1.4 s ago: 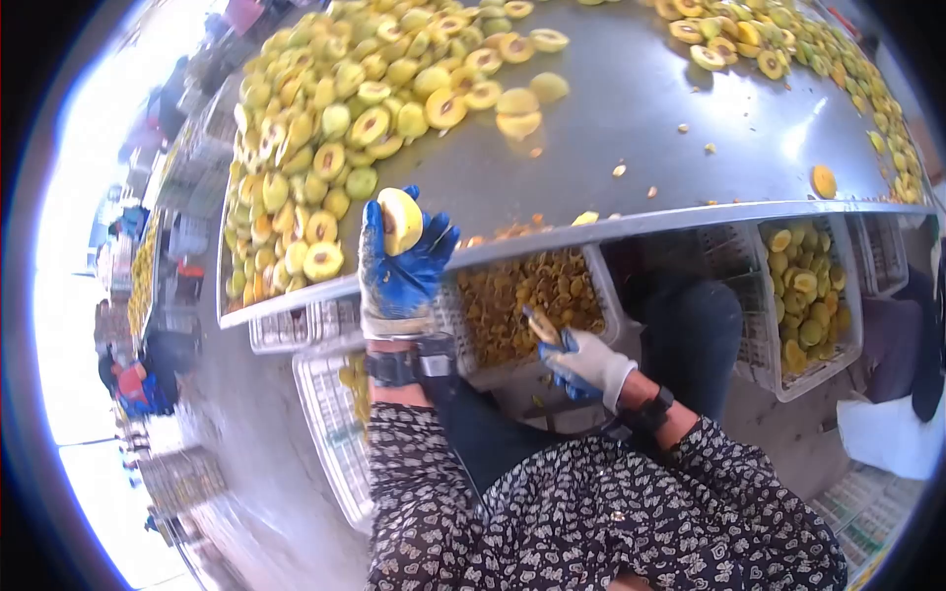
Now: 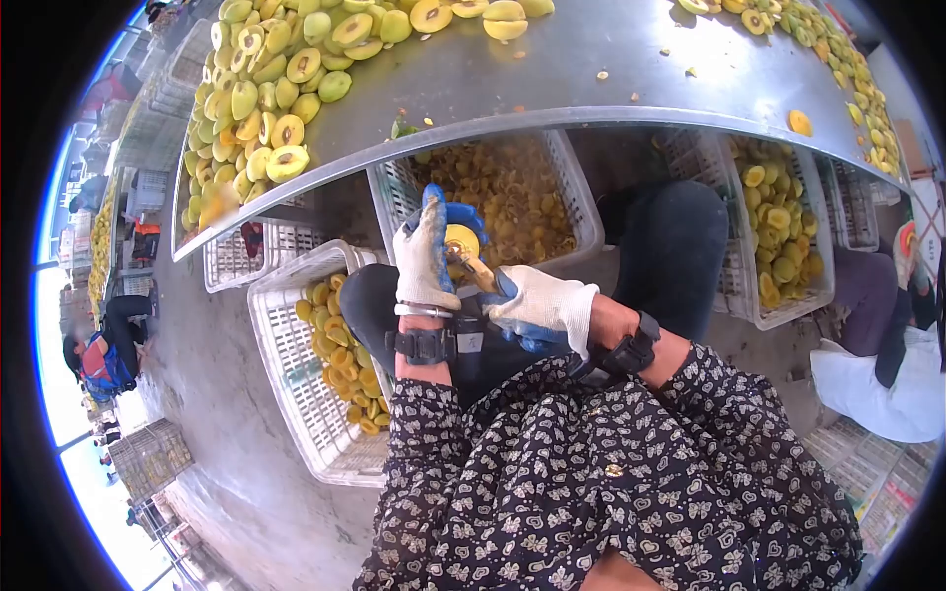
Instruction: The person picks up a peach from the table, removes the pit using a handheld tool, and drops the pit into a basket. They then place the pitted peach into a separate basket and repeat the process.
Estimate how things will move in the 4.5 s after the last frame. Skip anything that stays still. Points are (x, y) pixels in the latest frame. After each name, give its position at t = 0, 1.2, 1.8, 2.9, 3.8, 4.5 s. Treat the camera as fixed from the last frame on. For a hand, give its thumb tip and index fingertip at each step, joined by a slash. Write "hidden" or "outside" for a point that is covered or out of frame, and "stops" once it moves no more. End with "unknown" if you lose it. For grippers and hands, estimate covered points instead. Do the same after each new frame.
wooden-handled pitting tool: (479, 270) (480, 266) (515, 232) (519, 235) (479, 238) (490, 273)
yellow peach half: (461, 244) (472, 245) (331, 268) hidden hidden hidden
yellow peach half: (430, 13) (430, 13) (430, 13) (464, 46) (442, 231) (468, 256)
left hand: (431, 199)/(460, 215) (468, 205)/(478, 210) (304, 250)/(306, 235) (469, 34)/(451, 20) (391, 212)/(423, 183) (434, 205)/(461, 207)
right hand: (480, 311)/(494, 314) (509, 274)/(491, 298) (523, 258)/(522, 250) (533, 257)/(541, 258) (501, 279)/(517, 258) (496, 317)/(509, 308)

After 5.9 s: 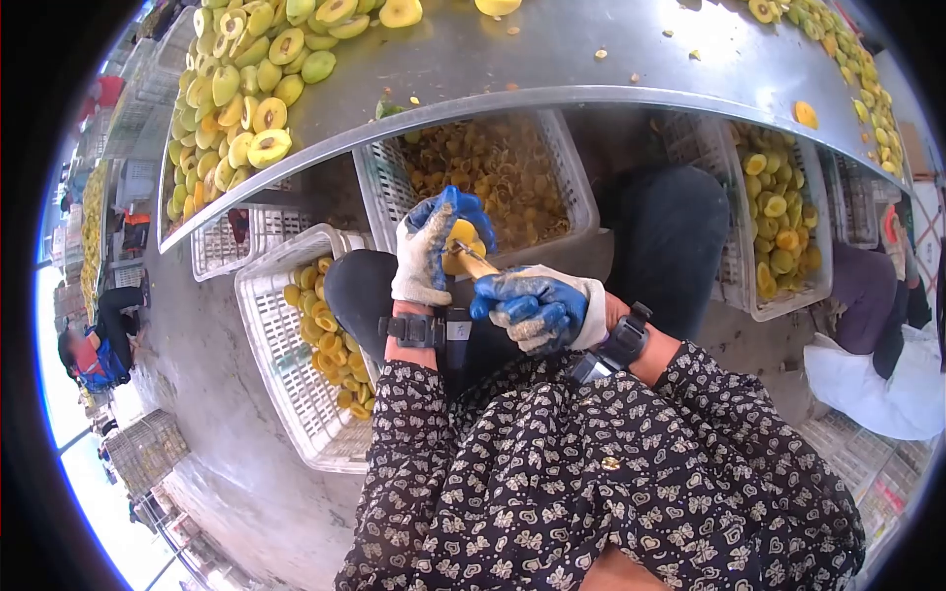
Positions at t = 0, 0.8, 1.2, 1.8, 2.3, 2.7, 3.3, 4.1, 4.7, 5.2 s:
wooden-handled pitting tool: (475, 264) (477, 233) (483, 247) (512, 185) (526, 212) (518, 211) (516, 212) (492, 155) (438, 201) (445, 227)
yellow peach half: (463, 244) (468, 213) (475, 217) (354, 225) hidden hidden hidden hidden hidden hidden
yellow peach half: outside outside outside outside outside outside outside (374, 147) (397, 185) (424, 209)
left hand: (449, 198)/(469, 205) (443, 176)/(453, 180) (459, 185)/(478, 187) (318, 209)/(337, 186) (342, 69)/(325, 50) (418, 33)/(410, 19) outside (316, 127)/(360, 93) (361, 172)/(378, 143) (382, 181)/(406, 163)
right hand: (499, 286)/(489, 303) (496, 253)/(500, 270) (497, 267)/(494, 288) (513, 217)/(516, 228) (536, 234)/(543, 236) (528, 238)/(537, 234) (520, 232)/(534, 228) (501, 208)/(510, 190) (460, 255)/(473, 220) (459, 276)/(473, 255)

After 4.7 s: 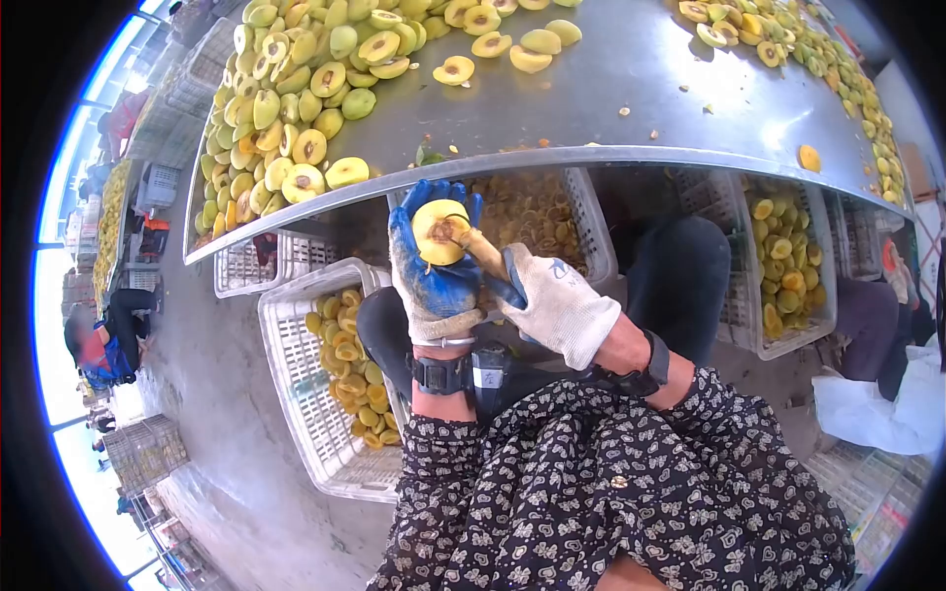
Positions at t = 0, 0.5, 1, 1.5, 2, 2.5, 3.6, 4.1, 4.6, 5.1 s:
wooden-handled pitting tool: (480, 250) (482, 273) (489, 284) (498, 260) (526, 250) (536, 276) (511, 244) (470, 283) (496, 302) (495, 274)
yellow peach half: (440, 230) (463, 254) (472, 258) (483, 236) (324, 312) hidden hidden hidden hidden hidden
yellow peach half: (454, 69) (454, 69) (454, 69) (454, 69) (454, 69) (454, 69) (433, 243) (449, 258) (480, 282) (459, 245)
left hand: (413, 218)/(428, 191) (429, 226)/(450, 211) (448, 225)/(470, 225) (454, 198)/(482, 201) (309, 284)/(308, 275) (448, 70)/(430, 51) (380, 228)/(422, 201) (397, 234)/(447, 223) (451, 222)/(488, 260) (414, 215)/(459, 215)
right hand: (499, 300)/(511, 269) (494, 319)/(506, 299) (491, 318)/(496, 324) (519, 278)/(508, 301) (546, 283)/(543, 275) (547, 298)/(553, 295) (523, 290)/(534, 276) (498, 318)/(508, 300) (512, 336)/(515, 339) (525, 291)/(515, 320)

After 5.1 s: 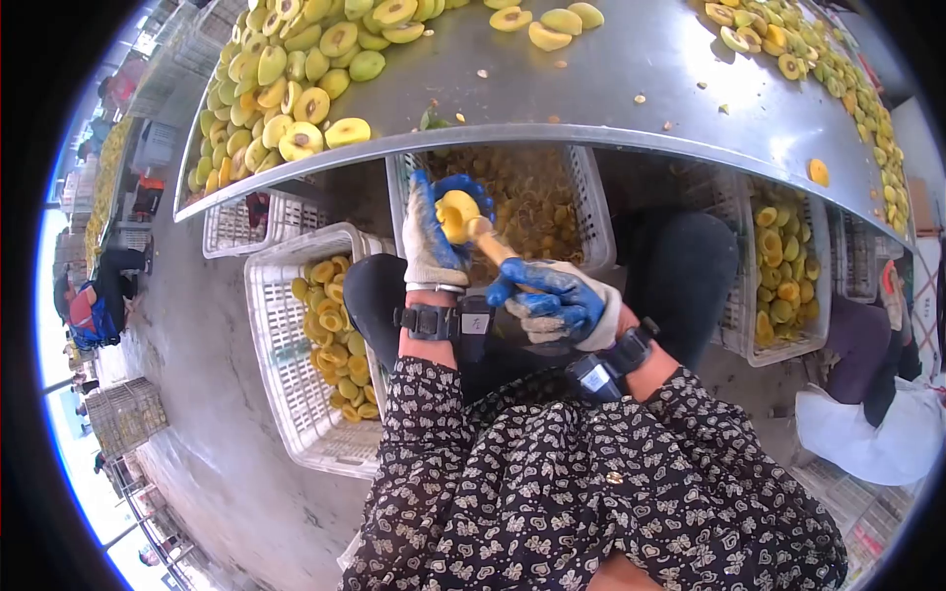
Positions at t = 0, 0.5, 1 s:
wooden-handled pitting tool: (494, 247) (532, 255) (536, 246)
left hand: (413, 180)/(460, 184) (305, 181)/(294, 173) (528, 21)/(510, 4)
right hand: (524, 267)/(510, 297) (544, 279)/(548, 275) (543, 269)/(552, 268)

